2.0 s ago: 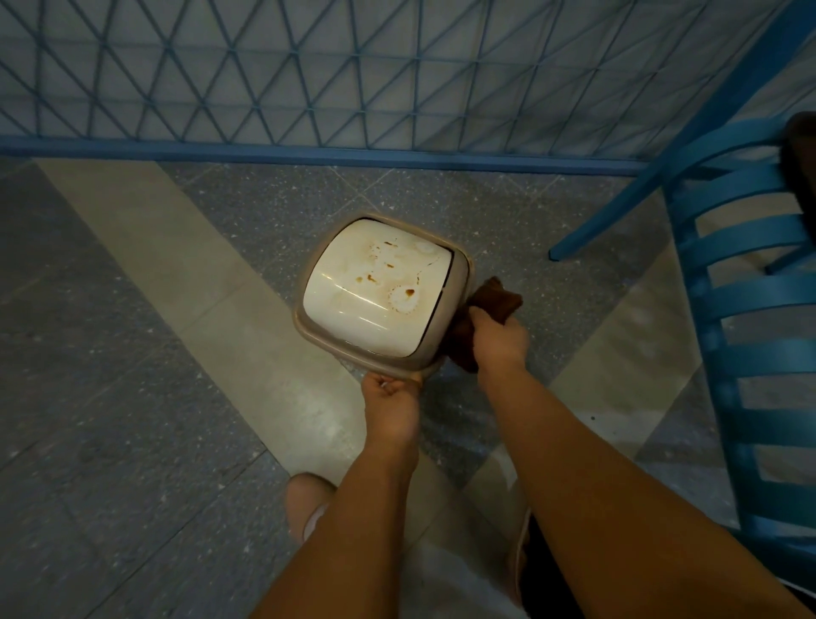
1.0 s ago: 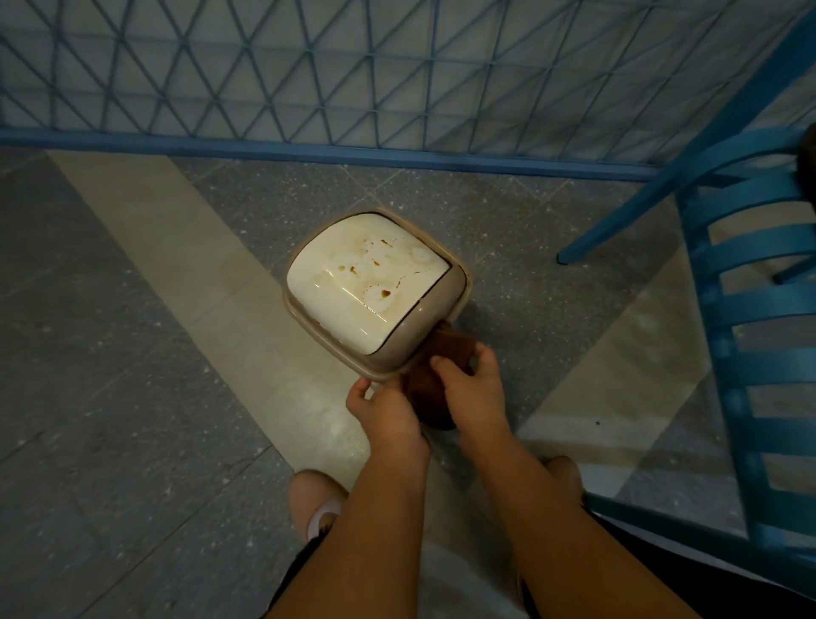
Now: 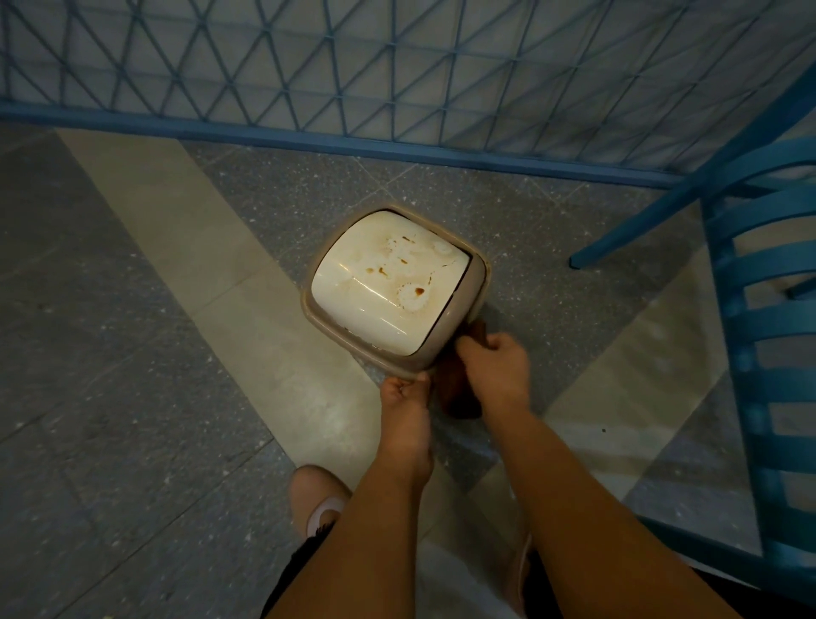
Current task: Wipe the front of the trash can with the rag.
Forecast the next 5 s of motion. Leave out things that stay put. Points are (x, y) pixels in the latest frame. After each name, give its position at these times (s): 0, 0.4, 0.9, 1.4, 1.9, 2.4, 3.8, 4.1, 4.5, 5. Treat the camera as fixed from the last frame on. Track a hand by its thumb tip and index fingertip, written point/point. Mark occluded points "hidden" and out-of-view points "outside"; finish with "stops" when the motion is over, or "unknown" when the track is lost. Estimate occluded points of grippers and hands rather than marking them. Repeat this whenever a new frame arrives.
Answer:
dark brown rag: (458, 375) (466, 354) (456, 374) (457, 371) (456, 354) (459, 351) (449, 364) (465, 329) (454, 413) (505, 336)
left hand: (425, 369)/(424, 363) (423, 370)/(427, 362) (427, 373)/(412, 332) (441, 345)/(424, 289) (425, 344)/(426, 285) (434, 333)/(434, 274) (434, 332)/(433, 279) (434, 335)/(435, 280) (426, 336)/(433, 281) (309, 355)/(272, 338)
right hand: (458, 339)/(468, 344) (461, 319)/(465, 317) (461, 337)/(460, 336) (458, 334)/(460, 330) (466, 316)/(470, 315) (471, 325)/(475, 314) (437, 348)/(450, 345) (464, 307)/(481, 302) (448, 386)/(458, 382) (514, 312)/(513, 313)

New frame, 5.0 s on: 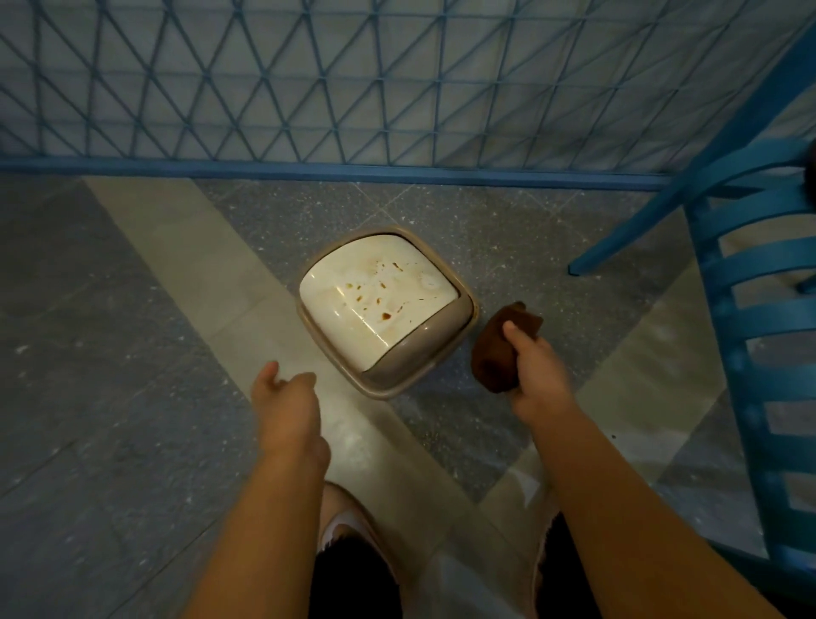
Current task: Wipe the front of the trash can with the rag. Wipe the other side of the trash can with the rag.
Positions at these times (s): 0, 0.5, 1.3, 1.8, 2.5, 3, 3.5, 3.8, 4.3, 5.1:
beige trash can with white swing lid: (386, 311) (381, 308) (386, 306) (378, 310) (388, 311) (410, 327) (407, 319) stops
dark brown rag: (498, 348) (451, 350) (391, 355) (466, 318) (489, 373) (475, 415) (483, 412) (461, 400) (461, 395) (473, 389)
left hand: (310, 375)/(276, 361) (397, 385)/(379, 373) (390, 402)/(373, 384) (388, 394)/(368, 384) (393, 399)/(375, 387) (375, 396)/(315, 364) (446, 365)/(448, 343) (445, 372)/(454, 339) (447, 372)/(454, 342) (448, 365)/(457, 339)
right hand: (504, 325)/(506, 325) (462, 335)/(476, 319) (405, 379)/(391, 348) (474, 293)/(481, 280) (503, 347)/(502, 341) (493, 384)/(495, 379) (505, 382)/(499, 376) (485, 364)/(496, 356) (481, 369)/(489, 367) (488, 359)/(495, 354)

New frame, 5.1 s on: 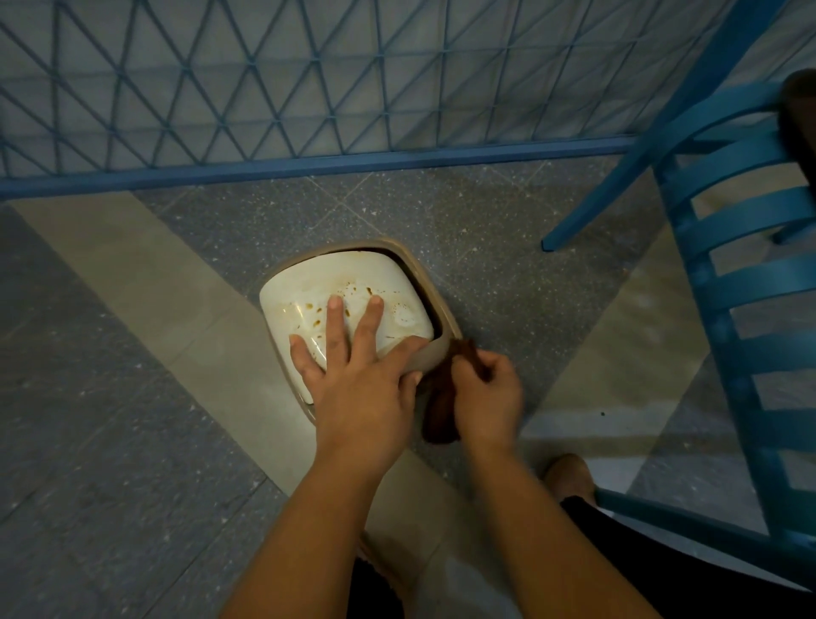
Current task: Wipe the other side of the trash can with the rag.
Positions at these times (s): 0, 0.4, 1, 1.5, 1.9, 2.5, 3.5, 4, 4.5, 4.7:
beige trash can with white swing lid: (357, 327) (356, 327) (369, 311) (371, 312) (371, 312) (367, 312) (366, 314) (374, 331) (366, 334) (357, 336)
dark brown rag: (445, 393) (454, 331) (451, 412) (445, 412) (457, 356) (458, 345) (486, 421) (454, 414) (472, 388) (465, 414)
left hand: (413, 373)/(420, 342) (416, 372)/(422, 337) (420, 381)/(443, 356) (428, 380)/(441, 373) (418, 379)/(437, 365) (417, 386)/(435, 376) (428, 379)/(432, 330) (432, 397)/(438, 367) (409, 407)/(429, 372) (420, 407)/(430, 374)
right hand: (458, 358)/(464, 352) (437, 297)/(444, 293) (454, 372)/(459, 368) (449, 379)/(456, 382) (456, 318)/(464, 315) (451, 312)/(458, 309) (493, 384)/(492, 387) (458, 376)/(472, 365) (474, 349)/(483, 344) (457, 372)/(463, 368)

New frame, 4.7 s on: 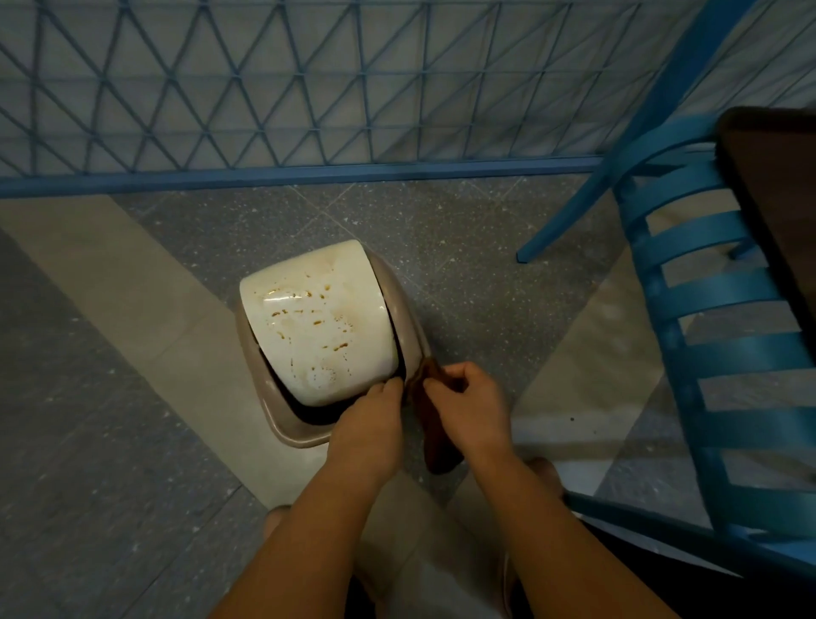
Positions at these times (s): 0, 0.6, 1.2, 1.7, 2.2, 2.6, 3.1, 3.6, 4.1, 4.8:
beige trash can with white swing lid: (331, 342) (336, 346) (334, 341) (331, 342) (333, 343) (329, 337) (339, 328) (345, 328) (334, 324) (329, 323)
dark brown rag: (435, 417) (439, 368) (449, 423) (428, 405) (433, 410) (425, 360) (423, 455) (401, 444) (431, 327) (425, 325)
left hand: (392, 411)/(403, 379) (394, 403)/(412, 378) (408, 406)/(406, 396) (399, 399)/(413, 392) (400, 400)/(414, 397) (389, 398)/(402, 395) (372, 407)/(371, 408) (375, 391)/(390, 390) (371, 383)/(386, 376) (373, 383)/(379, 394)
right hand: (427, 376)/(434, 373) (437, 332)/(442, 331) (455, 385)/(454, 391) (423, 365)/(426, 371) (427, 366)/(429, 374) (419, 324)/(418, 332) (414, 406)/(418, 414) (410, 401)/(414, 408) (434, 294)/(438, 295) (428, 289)/(427, 293)

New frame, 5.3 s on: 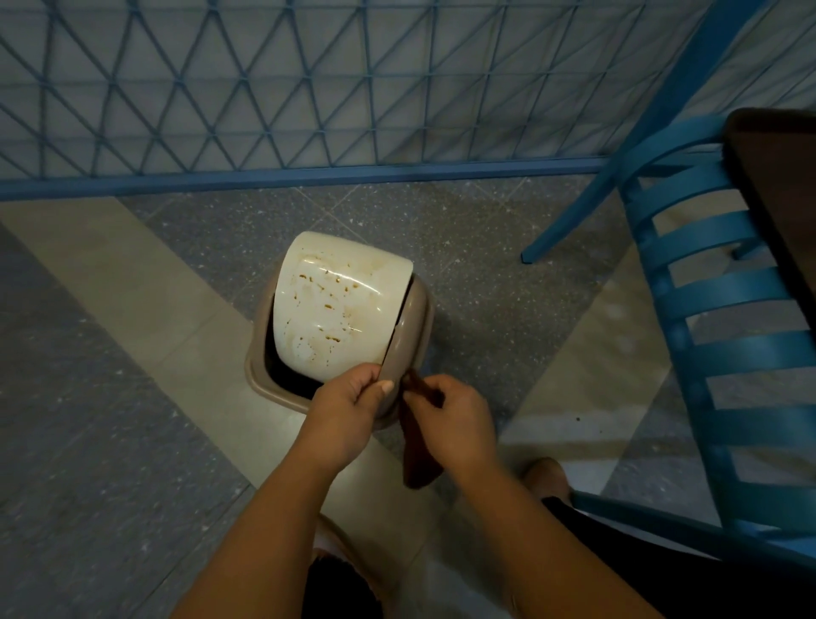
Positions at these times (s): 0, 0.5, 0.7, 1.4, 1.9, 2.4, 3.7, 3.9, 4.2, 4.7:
dark brown rag: (417, 431) (396, 375) (426, 312) (404, 335) (448, 409) (448, 381) (435, 391) (432, 390) (432, 410) (412, 402)
left hand: (388, 381)/(400, 387) (384, 393)/(408, 362) (388, 390)/(403, 354) (385, 385)/(408, 357) (343, 378)/(328, 361) (390, 361)/(395, 317) (401, 360)/(323, 293) (400, 359)/(311, 293) (382, 378)/(327, 282) (394, 371)/(330, 280)
right hand: (412, 386)/(411, 385) (408, 365)/(392, 341) (433, 287)/(427, 269) (416, 309)/(415, 286) (456, 380)/(450, 363) (456, 360)/(463, 345) (440, 354)/(437, 347) (435, 355)/(438, 350) (436, 373)/(437, 368) (414, 357)/(415, 358)

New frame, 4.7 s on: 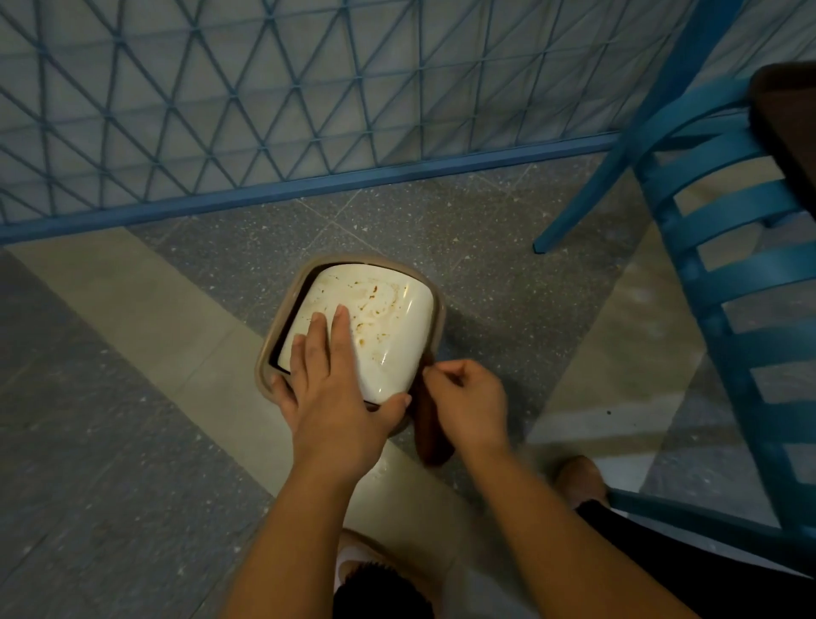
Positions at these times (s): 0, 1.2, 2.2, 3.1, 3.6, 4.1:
dark brown rag: (430, 416) (420, 396) (438, 337) (409, 376) (432, 306) (426, 323)
left hand: (407, 387)/(332, 299) (406, 391)/(337, 298) (408, 379)/(334, 293) (418, 401)/(328, 298) (405, 387)/(332, 298) (409, 394)/(335, 298)
right hand: (428, 368)/(430, 369) (428, 365)/(424, 357) (445, 298)/(440, 291) (413, 390)/(401, 361) (435, 286)/(438, 264) (429, 314)/(427, 288)

